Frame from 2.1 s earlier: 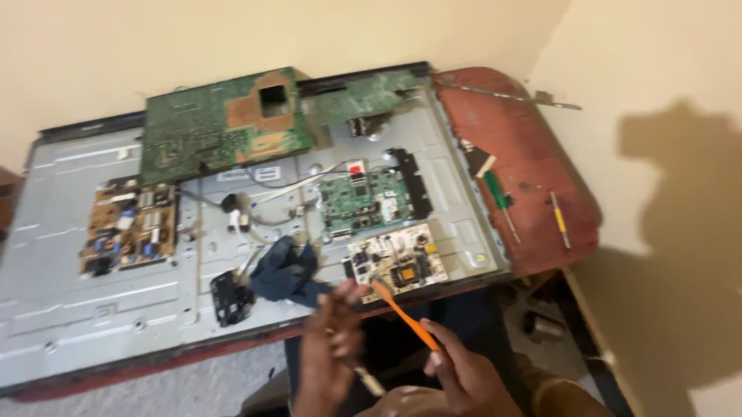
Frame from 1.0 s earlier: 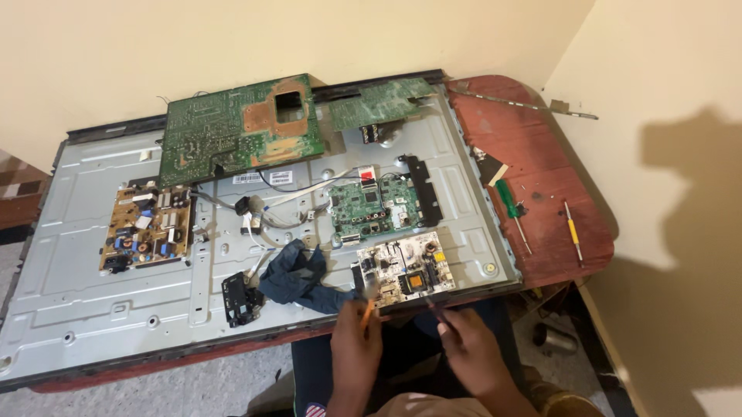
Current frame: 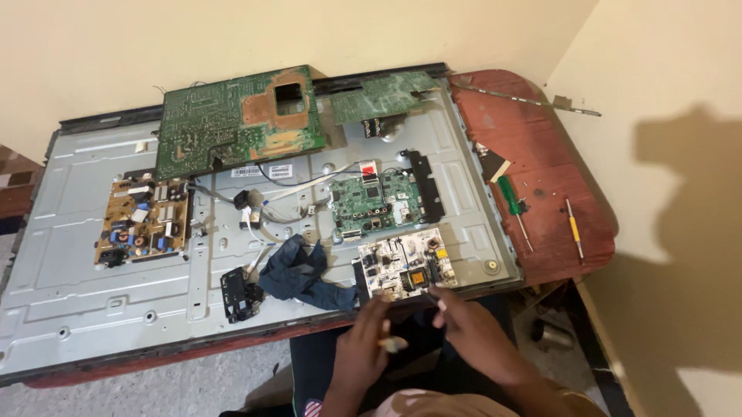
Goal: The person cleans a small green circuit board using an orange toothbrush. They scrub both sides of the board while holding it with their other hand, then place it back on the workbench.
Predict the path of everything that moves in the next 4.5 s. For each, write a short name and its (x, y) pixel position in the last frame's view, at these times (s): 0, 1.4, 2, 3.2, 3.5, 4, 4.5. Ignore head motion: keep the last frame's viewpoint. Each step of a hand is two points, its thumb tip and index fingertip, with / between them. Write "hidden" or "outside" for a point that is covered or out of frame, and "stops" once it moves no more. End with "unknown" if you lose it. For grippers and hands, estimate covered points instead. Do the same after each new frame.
orange toothbrush: (377, 344) hidden (345, 320) (345, 282) (351, 266) stops
cream circuit board with yellow transformer: (407, 265) (410, 267) (413, 267) (421, 266) stops
left hand: (385, 334)/(385, 298) (353, 269)/(344, 259) (387, 266)/(364, 248) (402, 246)/(384, 246) (414, 242)/(397, 238) (414, 240)/(399, 244) (411, 240)/(397, 245)
right hand: (446, 323)/(429, 286) (436, 316)/(432, 293) (432, 318)/(423, 289) (436, 299)/(450, 304) (431, 300)/(445, 310) (434, 299)/(447, 305) (431, 303)/(433, 316)

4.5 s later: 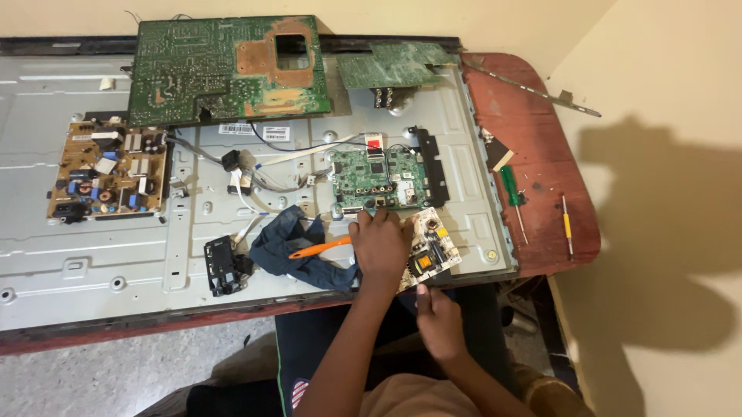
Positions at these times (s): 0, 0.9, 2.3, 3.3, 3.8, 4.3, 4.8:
right hand: (422, 287)/(421, 299) (415, 288)/(414, 313) (419, 288)/(420, 308) (417, 296)/(420, 318) (418, 291)/(421, 316) (413, 300)/(422, 307) (413, 294)/(421, 306)

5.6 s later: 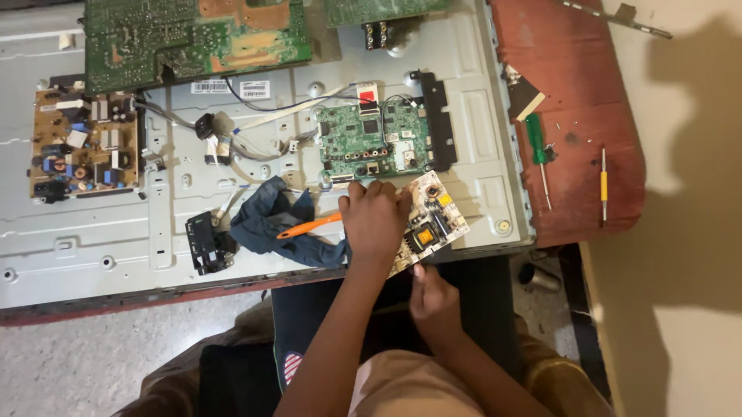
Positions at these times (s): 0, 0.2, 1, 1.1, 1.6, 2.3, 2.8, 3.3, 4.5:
small dark-handled metal scraper: hidden hidden (427, 270) (429, 270) (434, 266) (449, 273) (430, 283) (422, 289) (423, 279)
right hand: (417, 271)/(421, 283) (418, 268)/(415, 276) (411, 264)/(420, 251) (412, 261)/(421, 252) (411, 262)/(416, 250) (438, 279)/(437, 262) (423, 294)/(425, 265) (417, 295)/(420, 270) (423, 289)/(427, 271)

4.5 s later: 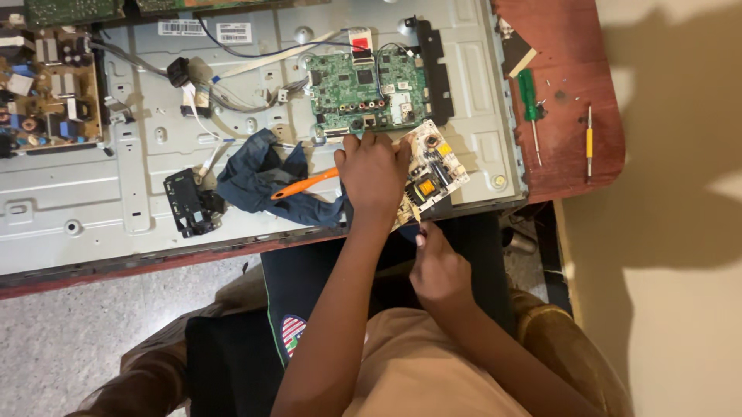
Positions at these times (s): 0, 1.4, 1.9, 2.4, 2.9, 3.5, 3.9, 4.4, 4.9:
right hand: (422, 240)/(426, 222) (426, 248)/(426, 232) (422, 236)/(431, 235) (422, 235)/(427, 222) (428, 236)/(429, 229) (425, 227)/(428, 221) stops

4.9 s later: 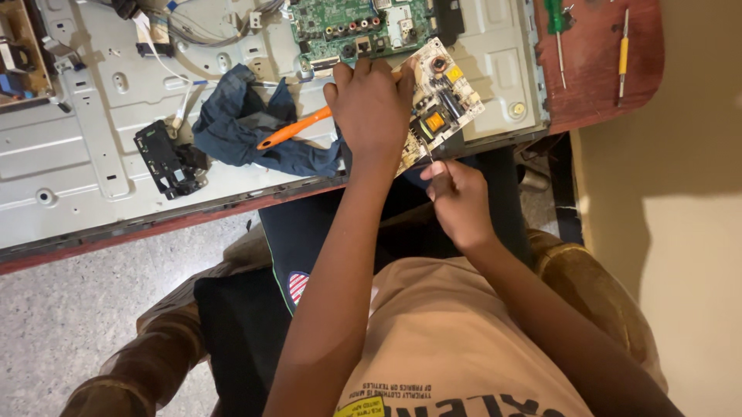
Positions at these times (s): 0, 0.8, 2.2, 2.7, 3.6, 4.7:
right hand: (432, 165)/(424, 178) (438, 166)/(433, 168) (431, 161)/(432, 156) (428, 165)/(428, 163) (435, 164)/(428, 163) (427, 164)/(434, 164)

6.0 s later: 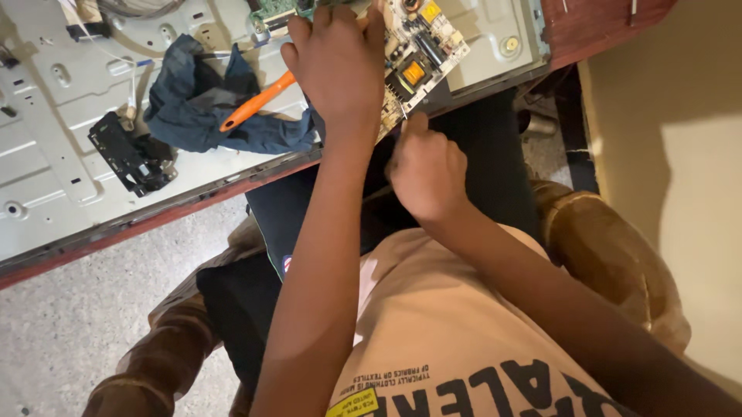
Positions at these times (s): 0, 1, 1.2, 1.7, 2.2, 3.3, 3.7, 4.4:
orange toothbrush: (286, 81) (285, 69) (283, 73) (280, 68) (284, 69) (282, 64) (256, 81) (262, 158)
cream circuit board with yellow transformer: (401, 61) (400, 51) (398, 54) (399, 49) (401, 48) (403, 42) (381, 55) (340, 22)
small dark-handled metal scraper: (406, 118) (406, 107) (411, 115) (423, 137) (418, 112) (412, 99) (455, 102) (450, 4)
left hand: (374, 6)/(351, 27) (368, 4)/(349, 7) (366, 3)/(349, 6) (370, 5)/(346, 21) outside/(350, 16) outside/(350, 17) outside (258, 73)/(251, 65)
right hand: (403, 148)/(412, 137) (404, 125)/(409, 131) (403, 121)/(412, 135) (413, 110)/(408, 132) (411, 112)/(426, 125) (411, 106)/(417, 132) (439, 107)/(453, 111) (414, 24)/outside

